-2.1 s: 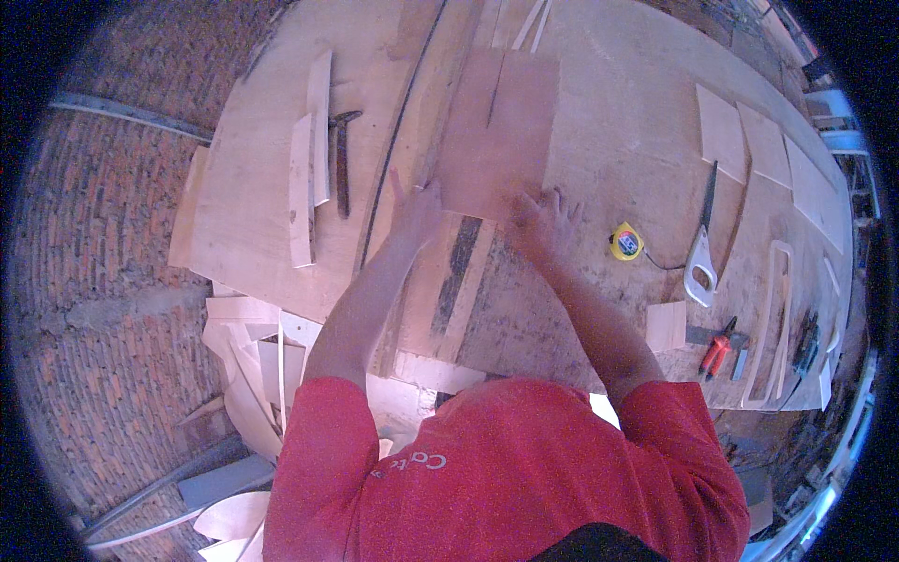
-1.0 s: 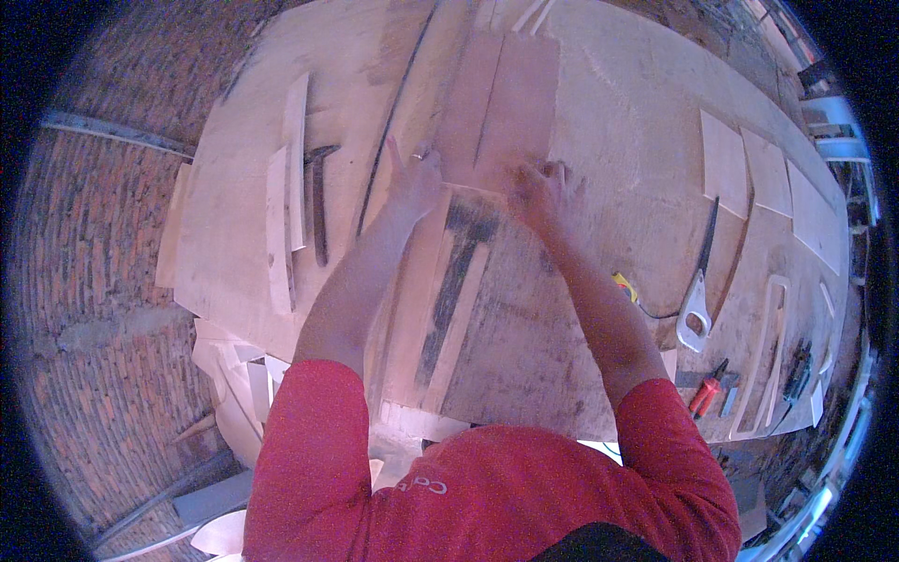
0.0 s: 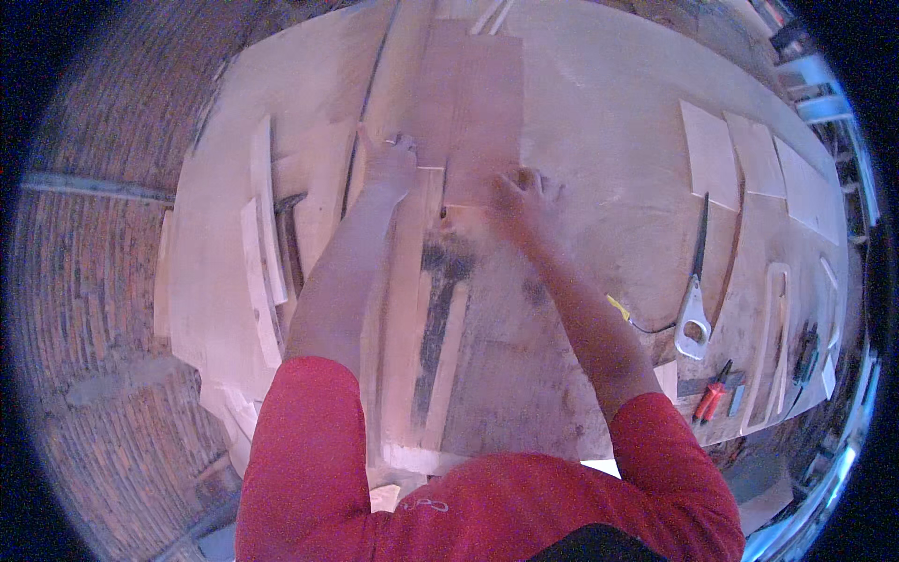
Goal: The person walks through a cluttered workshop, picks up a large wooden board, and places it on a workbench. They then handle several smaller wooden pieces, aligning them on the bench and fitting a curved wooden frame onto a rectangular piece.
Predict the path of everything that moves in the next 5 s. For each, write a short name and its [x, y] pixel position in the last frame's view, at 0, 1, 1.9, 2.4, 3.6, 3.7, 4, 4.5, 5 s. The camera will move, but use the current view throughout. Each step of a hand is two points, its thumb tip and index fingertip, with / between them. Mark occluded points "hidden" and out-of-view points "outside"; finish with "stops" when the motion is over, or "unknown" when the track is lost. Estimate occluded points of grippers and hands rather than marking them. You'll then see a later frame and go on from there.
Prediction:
wide reddish plywood board: [486, 119] [552, 89] [595, 137] [666, 184] [625, 188] stops
narrow reddish plywood strip: [440, 96] [455, 47] [244, 216] [273, 243] [252, 273] stops
pale plywood panel: [711, 153] [711, 153] [711, 153] [711, 153] [711, 153] [718, 155] [739, 145] [680, 349] [519, 478]
left hand: [404, 160]/[408, 152] [472, 81]/[446, 67] [247, 274]/[241, 272] [257, 263]/[244, 262] [333, 475]/[314, 478] [333, 469]/[312, 471] [326, 452]/[309, 455] [360, 431]/[359, 440] [436, 440]/[441, 439]
right hand: [491, 209]/[495, 180] [558, 161]/[583, 136] [610, 225]/[638, 203] [630, 268]/[655, 250] [678, 169]/[718, 151] [690, 166]/[729, 150] [734, 135]/[747, 132] [691, 301]/[692, 298] [580, 409]/[583, 394]

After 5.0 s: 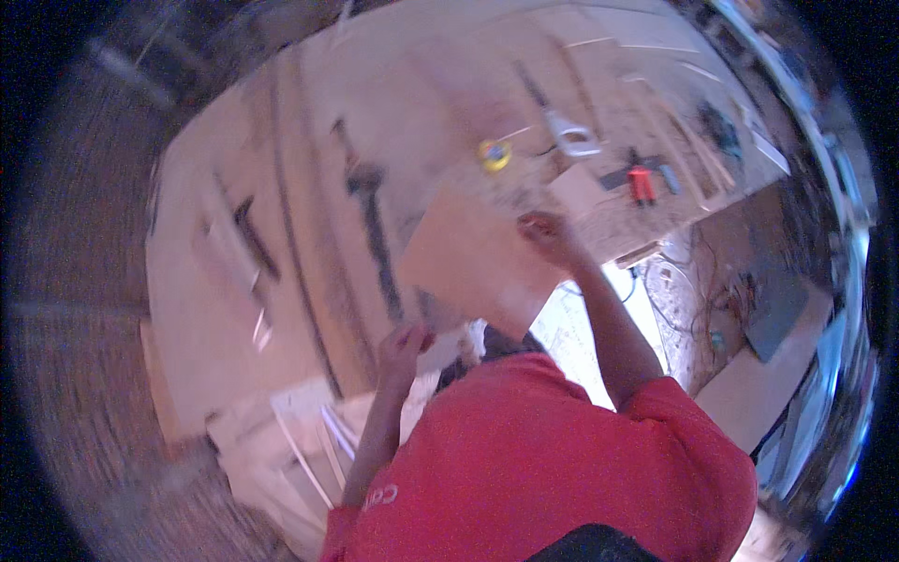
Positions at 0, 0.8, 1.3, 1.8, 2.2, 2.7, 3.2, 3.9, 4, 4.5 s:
pale plywood panel: [478, 260] [406, 280] [397, 194] [367, 204] [369, 199] [366, 175] [367, 167] [357, 138] [352, 138] [343, 121]
left hand: [418, 328]/[426, 333] [410, 306]/[412, 297] [381, 277]/[376, 281] [346, 277]/[327, 262] [352, 260]/[344, 244] [338, 236]/[336, 228] [338, 230]/[330, 218] [327, 197]/[325, 192] [325, 197]/[323, 193] [325, 178]/[324, 175]
right hand: [518, 228]/[516, 222] [475, 239]/[482, 215] [461, 217]/[458, 190] [431, 229]/[435, 190] [427, 233]/[424, 201] [411, 211]/[411, 184] [404, 205]/[406, 176] [393, 173]/[395, 147] [389, 170]/[391, 144] [387, 152]/[388, 128]

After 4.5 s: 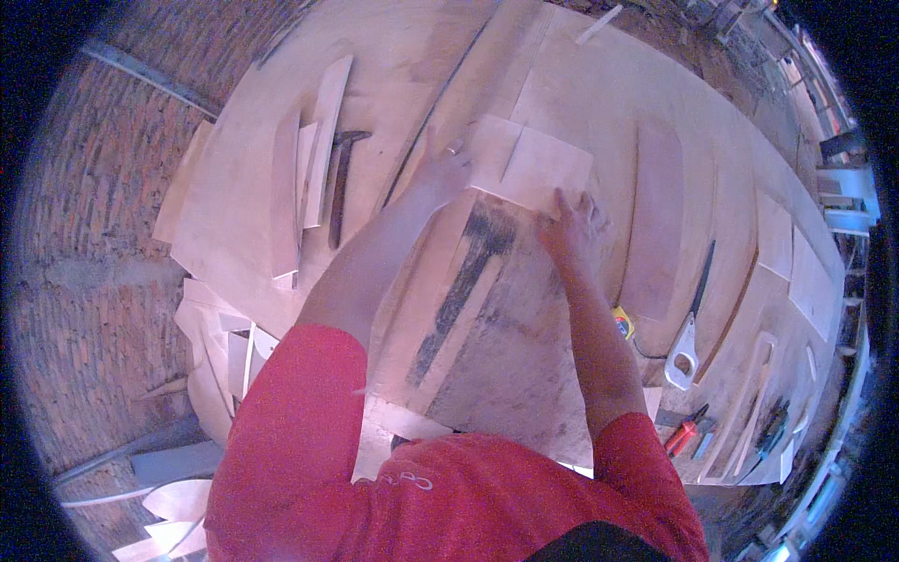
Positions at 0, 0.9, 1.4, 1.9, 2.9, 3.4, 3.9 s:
pale plywood panel: [530, 164] [583, 164] [580, 168] [583, 177] [554, 250] [517, 306] [511, 292]
small pale plywood rectangle: hidden [506, 129] [512, 98] [516, 96] [244, 253] [262, 266] [261, 274]
left hand: [463, 175]/[464, 168] [475, 145]/[477, 138] [489, 110]/[488, 104] [539, 99]/[518, 68] [245, 271]/[238, 270] [280, 289]/[255, 273] [315, 348]/[296, 329]
right hand: [540, 216]/[562, 191] [578, 204]/[598, 184] [582, 213]/[596, 190] [590, 216]/[598, 202] [573, 291]/[574, 277] [504, 348]/[559, 332] [505, 337]/[549, 276]

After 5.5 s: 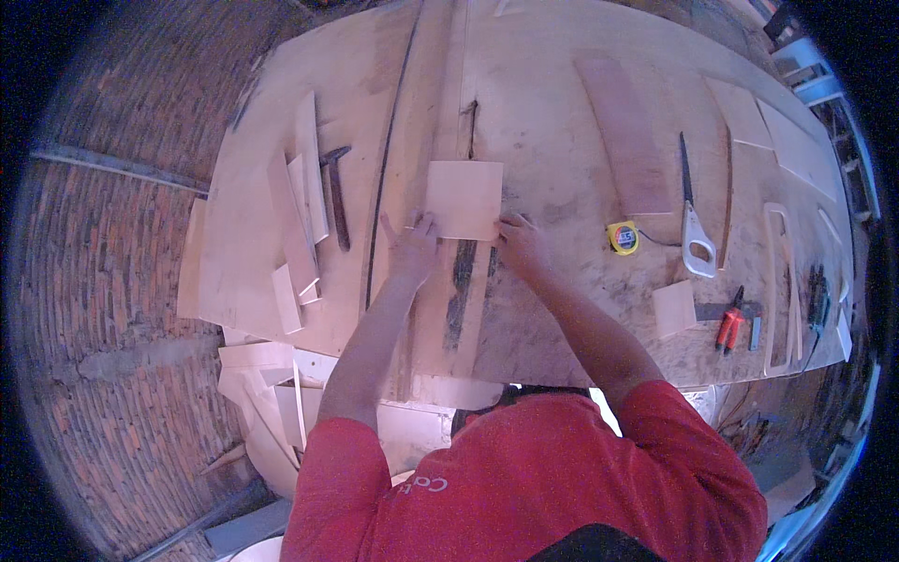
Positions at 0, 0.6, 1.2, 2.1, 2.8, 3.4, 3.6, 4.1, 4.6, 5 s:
pale plywood panel: [464, 200] [465, 178] [467, 153] [477, 125] [523, 91] [536, 84] [546, 84] stops
small pale plywood rectangle: hidden hidden hidden hidden [456, 105] [453, 74] [462, 75] [422, 53] [313, 261] [373, 314]
left hand: [435, 243]/[433, 226] [429, 213]/[426, 204] [429, 187]/[427, 185] [437, 158]/[433, 154] [436, 129]/[435, 125] [442, 81]/[432, 74] [482, 62]/[457, 52] [411, 34]/[402, 37] [306, 245]/[316, 245] [358, 310]/[384, 290]
right hand: [496, 241]/[496, 227] [498, 220]/[497, 204] [499, 193]/[499, 179] [506, 160]/[505, 149] [539, 126]/[537, 114] [554, 121]/[554, 106] [565, 121]/[565, 106] [562, 118]/[561, 103] [580, 197]/[578, 182] [671, 404]/[672, 405]

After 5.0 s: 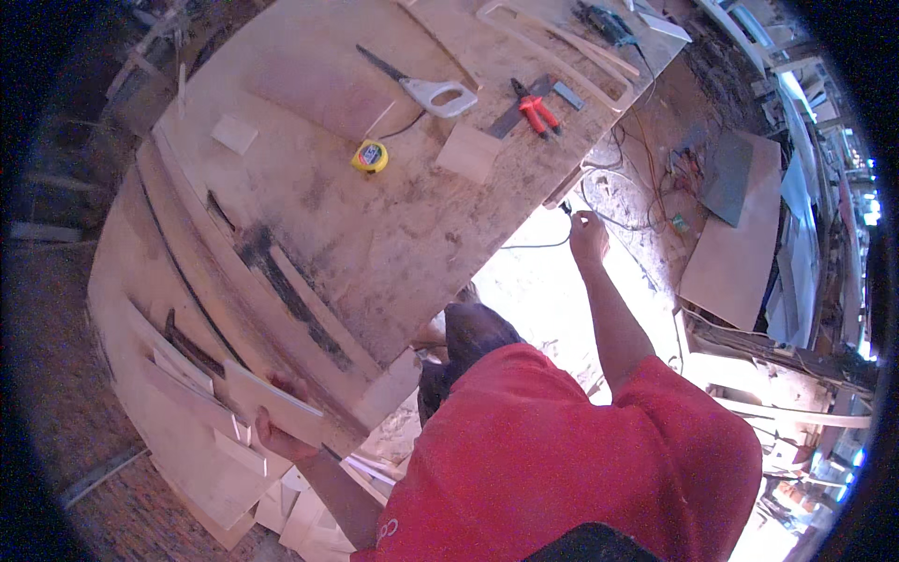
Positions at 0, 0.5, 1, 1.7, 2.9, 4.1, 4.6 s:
narrow reddish plywood strip: [190, 396] [190, 396] [190, 396] [190, 396] [190, 396] [159, 356] hidden
small pale plywood rectangle: [274, 405] [351, 392] [388, 372] [317, 425] [207, 385] [219, 373] hidden
left hand: [260, 412]/[265, 381] [313, 408]/[326, 365] [342, 392]/[362, 342] [294, 437]/[299, 403] [227, 380]/[199, 399] [199, 337]/[193, 338] [186, 366]/[190, 359]
right hand: [573, 218]/[576, 217] [549, 210]/[555, 207] [553, 221]/[561, 220] [552, 280]/[551, 274] [542, 351]/[542, 345] [532, 403]/[538, 395] [537, 383]/[543, 378]

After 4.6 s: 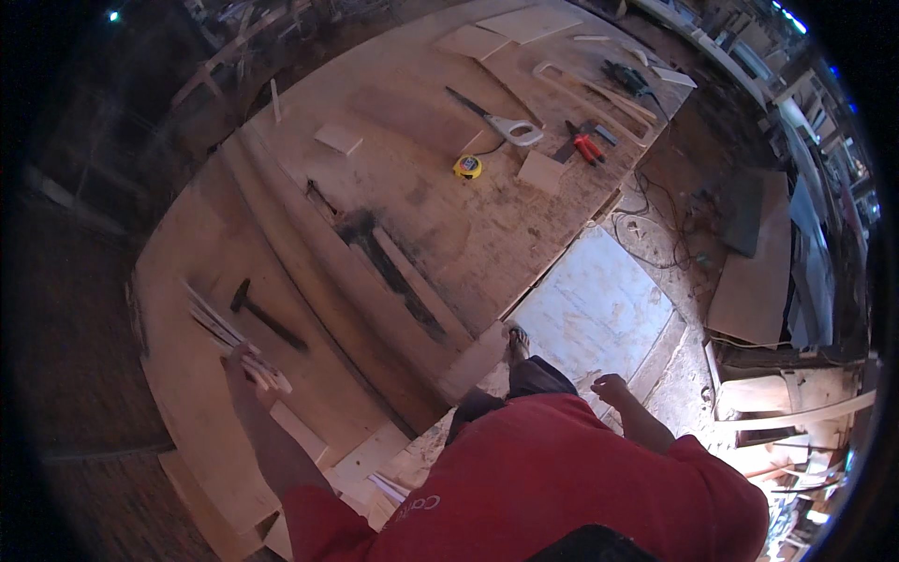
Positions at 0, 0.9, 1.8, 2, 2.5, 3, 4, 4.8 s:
bundle of long pale plywood strips: [233, 341] [331, 499] [260, 530] [265, 537] [262, 527] [237, 492] [582, 148] [595, 68]
small pale plywood rectangle: [299, 431] [299, 431] [299, 431] [299, 431] [311, 417] [434, 402] [719, 299] [712, 252]
left hand: [238, 346]/[241, 343] [368, 527]/[350, 491] [312, 561]/[305, 525] outside/[315, 536] [305, 561]/[304, 525] [277, 526]/[276, 492] [568, 208]/[567, 198] [592, 90]/[584, 93]
right hand: [589, 388]/[593, 386] [538, 314]/[540, 307] [316, 453]/[288, 434] [301, 461]/[276, 441] [327, 437]/[304, 422] [454, 389]/[415, 353] [721, 298]/[705, 287] [713, 251]/[702, 252]

